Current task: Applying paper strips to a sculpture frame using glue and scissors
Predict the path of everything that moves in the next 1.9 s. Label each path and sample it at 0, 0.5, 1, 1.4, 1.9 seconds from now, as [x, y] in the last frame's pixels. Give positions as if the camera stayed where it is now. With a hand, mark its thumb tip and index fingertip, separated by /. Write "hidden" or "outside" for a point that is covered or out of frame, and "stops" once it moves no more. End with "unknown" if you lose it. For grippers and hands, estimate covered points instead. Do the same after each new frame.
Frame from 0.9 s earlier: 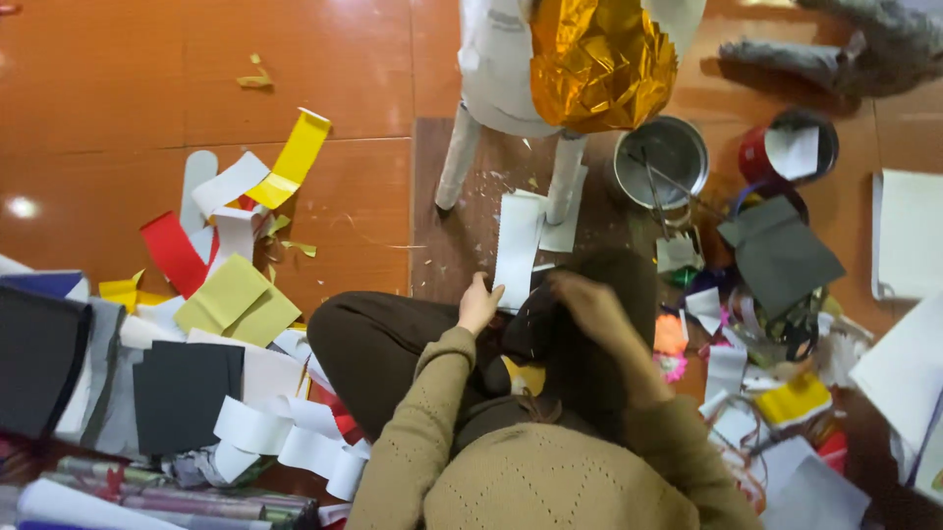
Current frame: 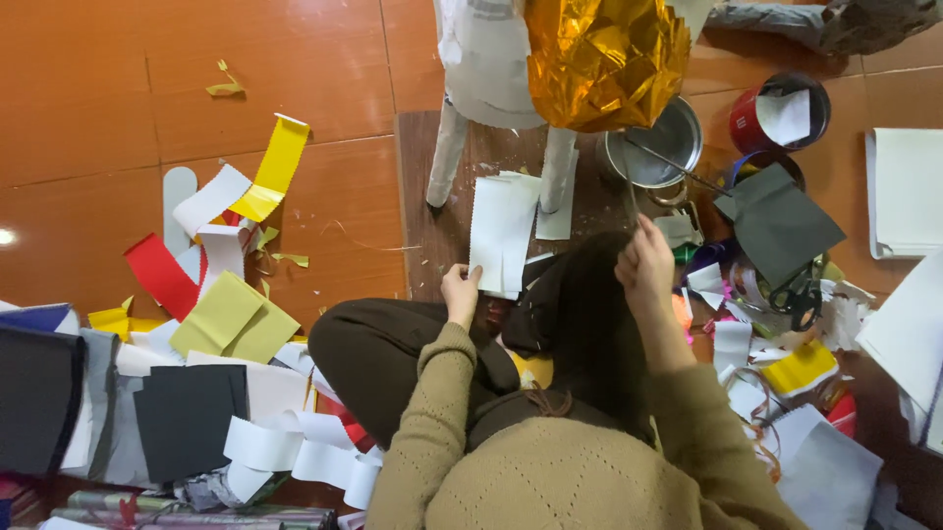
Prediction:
white paper strip: [489, 236] [472, 238] stops
thin glue applicator stick: [632, 199] [499, 245] [498, 259] [517, 291] [501, 249]
right hand: [639, 232]/[639, 215] [530, 281]/[525, 266] [527, 291]/[522, 280] [550, 327]/[542, 317] [537, 291]/[523, 266]

